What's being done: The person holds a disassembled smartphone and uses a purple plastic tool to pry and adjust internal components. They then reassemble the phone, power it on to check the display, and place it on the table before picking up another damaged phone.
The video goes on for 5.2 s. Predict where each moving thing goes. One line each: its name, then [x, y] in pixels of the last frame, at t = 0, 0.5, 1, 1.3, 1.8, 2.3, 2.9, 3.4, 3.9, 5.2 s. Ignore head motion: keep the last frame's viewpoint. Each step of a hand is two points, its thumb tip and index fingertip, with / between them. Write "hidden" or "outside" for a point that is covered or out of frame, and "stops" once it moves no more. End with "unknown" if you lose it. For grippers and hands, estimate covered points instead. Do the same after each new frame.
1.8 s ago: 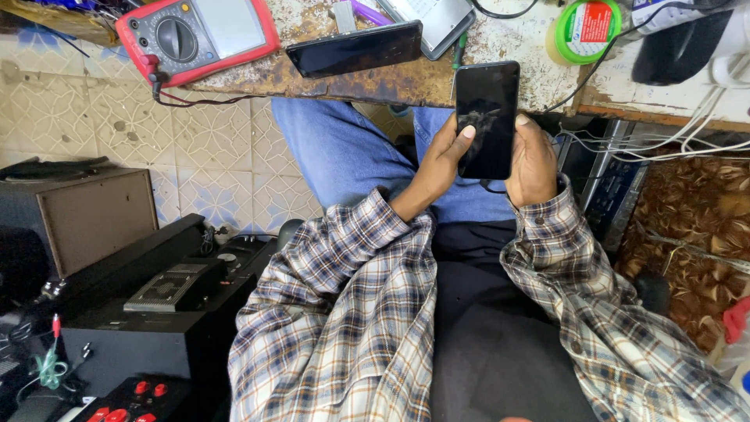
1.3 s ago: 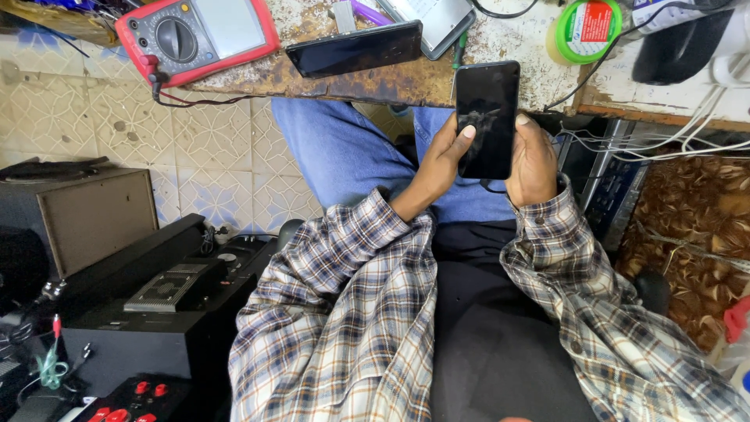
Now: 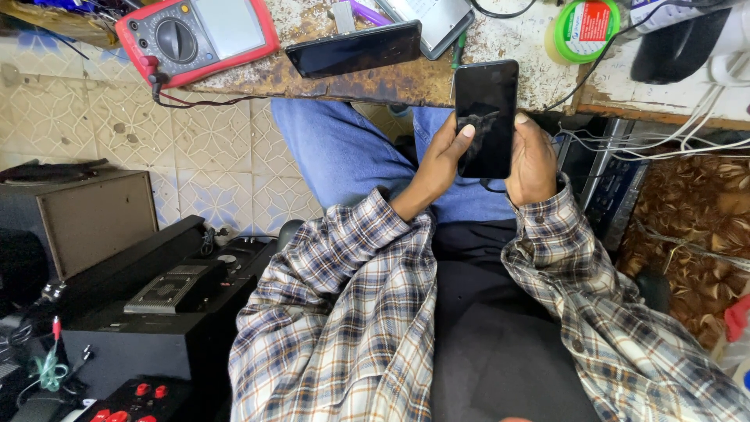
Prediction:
black smartphone with charging cable attached: [485, 118] [485, 119] [485, 119] [485, 118] [493, 116] [492, 103] [487, 101] [486, 102] [486, 102] [512, 101]
left hand: [468, 124]/[480, 99] [467, 123]/[480, 98] [467, 124]/[480, 99] [465, 126]/[478, 101] [480, 130]/[491, 108] [483, 128]/[482, 95] [466, 134]/[468, 103] [469, 134]/[470, 103] [468, 134]/[469, 103] [488, 136]/[499, 126]
right hand: [515, 116]/[500, 105] [513, 115]/[496, 102] [512, 116]/[495, 101] [513, 116]/[496, 102] [527, 114]/[502, 104] [526, 168]/[528, 151] [504, 171]/[512, 169] [503, 168]/[511, 171] [500, 169]/[511, 170] [540, 157]/[529, 145]

